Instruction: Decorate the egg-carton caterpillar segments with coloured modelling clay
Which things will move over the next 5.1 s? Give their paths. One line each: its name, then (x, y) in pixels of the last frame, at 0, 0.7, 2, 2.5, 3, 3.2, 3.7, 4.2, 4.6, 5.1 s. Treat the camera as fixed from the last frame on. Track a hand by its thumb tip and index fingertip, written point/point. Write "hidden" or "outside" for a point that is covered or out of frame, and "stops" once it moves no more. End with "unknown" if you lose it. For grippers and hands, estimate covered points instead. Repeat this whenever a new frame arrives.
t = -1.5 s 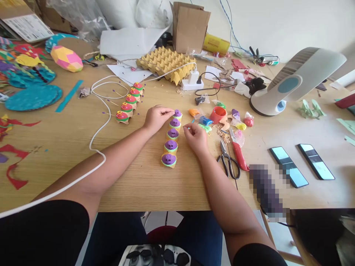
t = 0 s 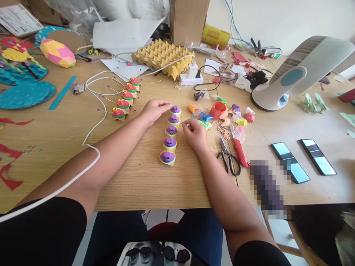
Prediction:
left hand: (176, 104)/(173, 104) (176, 108)/(176, 106) (159, 125)/(164, 122) (173, 137)/(173, 130) (176, 141)/(172, 134) (173, 138)/(169, 132) (168, 136)/(170, 135) (171, 136)/(169, 132) (149, 116)/(142, 106) (155, 118)/(150, 109)
right hand: (183, 125)/(181, 126) (183, 124)/(182, 126) (195, 119)/(198, 122) (209, 112)/(191, 111) (196, 117)/(170, 117) (192, 118)/(168, 117) (182, 124)/(167, 116) (167, 138)/(168, 138) (185, 120)/(191, 129) (210, 116)/(208, 119)

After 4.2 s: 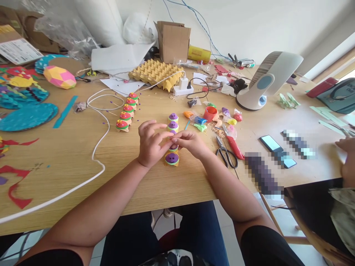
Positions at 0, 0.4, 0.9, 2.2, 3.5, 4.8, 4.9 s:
left hand: (174, 139)/(171, 135) (152, 124)/(145, 115) (157, 125)/(152, 117) (156, 126)/(152, 117) (156, 125)/(154, 118) (157, 124)/(156, 125) (158, 124)/(156, 125)
right hand: (172, 139)/(171, 141) (184, 123)/(190, 131) (205, 119)/(203, 121) (223, 118)/(222, 113) (205, 133)/(202, 133) (235, 106)/(238, 96) (242, 104)/(245, 96)

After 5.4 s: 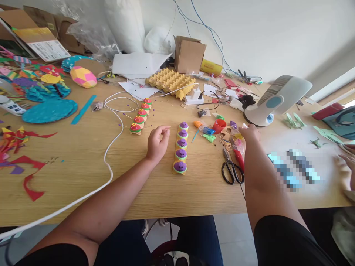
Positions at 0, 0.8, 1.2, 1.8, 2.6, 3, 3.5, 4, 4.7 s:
red clay in clear plastic wrap: (243, 128) (220, 133) (204, 145) (198, 150) (195, 152) (193, 153) (194, 150) (189, 141) (184, 143)
left hand: (168, 131)/(170, 128) (170, 133)/(172, 130) (176, 138)/(178, 136) (187, 152)/(188, 151) (187, 152)/(187, 153) (186, 151)/(187, 153) (186, 150)/(186, 151) (185, 148)/(185, 149) (183, 150)/(185, 149)
right hand: (239, 127)/(247, 127) (228, 122)/(221, 128) (210, 136)/(203, 143) (202, 139)/(200, 149) (199, 141)/(198, 150) (197, 143)/(196, 152) (199, 144)/(196, 142) (182, 153)/(190, 154) (185, 150)/(188, 158)

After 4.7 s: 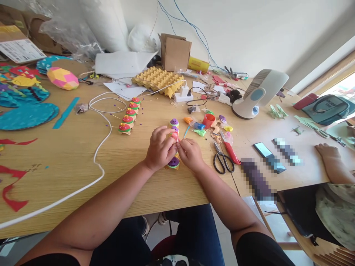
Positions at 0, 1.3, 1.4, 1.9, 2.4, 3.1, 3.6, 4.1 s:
red clay in clear plastic wrap: (175, 138) (184, 143) (184, 143) (182, 146) (181, 145) (184, 138) (185, 141) (195, 134)
left hand: (174, 145)/(176, 144) (176, 143)/(176, 138) (177, 143)/(177, 137) (177, 143)/(178, 141) (174, 140)/(175, 140) (172, 140)/(175, 139) (175, 143)/(179, 143) (160, 132)/(162, 131)
right hand: (176, 145)/(179, 152) (178, 148)/(180, 141) (178, 148)/(180, 143) (178, 148)/(179, 147) (175, 147)/(176, 142) (178, 143)/(180, 132) (178, 143)/(177, 136) (197, 129)/(195, 132)

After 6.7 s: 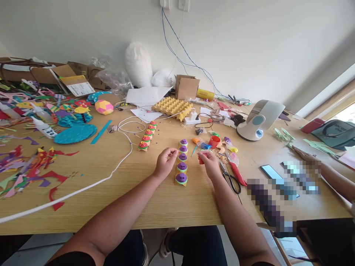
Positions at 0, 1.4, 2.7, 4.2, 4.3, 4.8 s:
red clay in clear plastic wrap: (202, 158) (198, 164) stops
right hand: (198, 152)/(199, 155) (198, 160)/(196, 166) (202, 152)/(199, 160) stops

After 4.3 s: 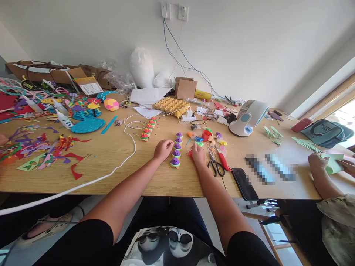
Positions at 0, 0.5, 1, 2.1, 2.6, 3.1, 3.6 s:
red clay in clear plastic wrap: (191, 153) (191, 153) (191, 153) (205, 134) stops
left hand: (172, 143)/(173, 145) (172, 142)/(173, 143) (172, 143)/(173, 144) (180, 152)/(177, 139) (176, 146)/(177, 142) (182, 151)/(181, 150) (183, 152)/(183, 150)
right hand: (195, 143)/(192, 150) (194, 143)/(191, 150) (194, 144)/(190, 149) (179, 153)/(179, 152) (182, 149)/(182, 151) (183, 149)/(181, 152) (183, 150)/(182, 153)

